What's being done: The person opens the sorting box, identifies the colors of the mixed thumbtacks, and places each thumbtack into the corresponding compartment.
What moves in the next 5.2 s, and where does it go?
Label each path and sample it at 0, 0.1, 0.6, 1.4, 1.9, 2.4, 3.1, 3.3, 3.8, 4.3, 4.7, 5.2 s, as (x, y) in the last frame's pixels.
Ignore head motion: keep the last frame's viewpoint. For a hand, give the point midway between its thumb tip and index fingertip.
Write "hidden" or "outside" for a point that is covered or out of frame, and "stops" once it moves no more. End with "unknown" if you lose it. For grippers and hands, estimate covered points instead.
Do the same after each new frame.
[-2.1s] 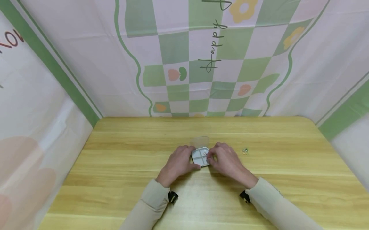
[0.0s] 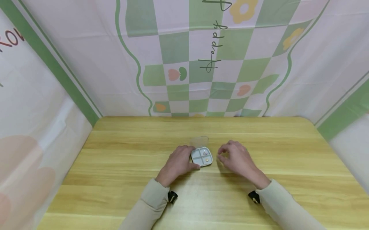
right hand: (226, 156) (226, 156) (231, 157) (236, 156) (238, 155) (242, 155) (249, 153) stops

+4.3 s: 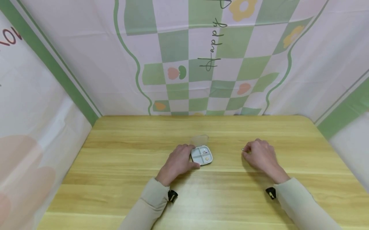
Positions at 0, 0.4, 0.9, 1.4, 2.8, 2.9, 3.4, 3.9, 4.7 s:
yellow thumbtack: (243, 151) (243, 151) (243, 151) (242, 149) (225, 149) (223, 150) (217, 151) (212, 152) (206, 157)
right hand: (251, 152) (251, 152) (251, 152) (251, 151) (233, 152) (231, 152) (225, 153) (219, 154) (215, 158)

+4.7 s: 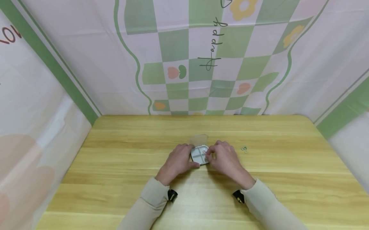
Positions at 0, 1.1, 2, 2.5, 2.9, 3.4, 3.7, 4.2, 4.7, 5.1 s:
right hand: (214, 158) (217, 157) (227, 156) (231, 154) (236, 152) (241, 151) (244, 151) (248, 151) (251, 151) (254, 151)

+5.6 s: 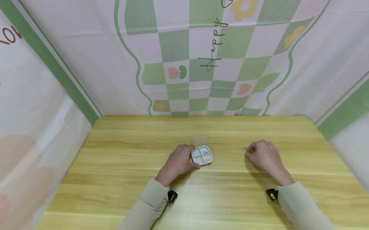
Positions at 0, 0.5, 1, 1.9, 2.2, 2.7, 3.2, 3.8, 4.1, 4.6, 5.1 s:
green thumbtack: (246, 152) (247, 152) (246, 151) (238, 150) (233, 150) (223, 150) (214, 152) (203, 156) (201, 157) (199, 159) (201, 161)
right hand: (255, 153) (254, 154) (254, 154) (247, 152) (242, 152) (232, 153) (223, 155) (212, 157) (209, 159) stops

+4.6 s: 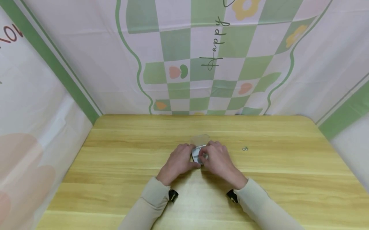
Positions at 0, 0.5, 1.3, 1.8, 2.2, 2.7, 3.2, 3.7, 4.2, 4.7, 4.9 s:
right hand: (208, 159) (208, 159) (217, 156) (223, 153) (230, 152) (240, 149) (245, 149) (249, 149) stops

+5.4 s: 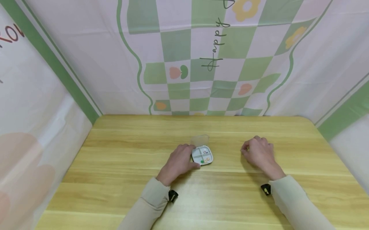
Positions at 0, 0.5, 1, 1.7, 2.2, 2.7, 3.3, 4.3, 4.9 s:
white thumbtack: (242, 150) (242, 148) (236, 149) (222, 148) (209, 150) (202, 151) (200, 151) (196, 155) (196, 155)
right hand: (250, 151) (250, 149) (245, 150) (230, 150) (217, 151) (210, 152) (209, 152) (209, 152) (215, 150)

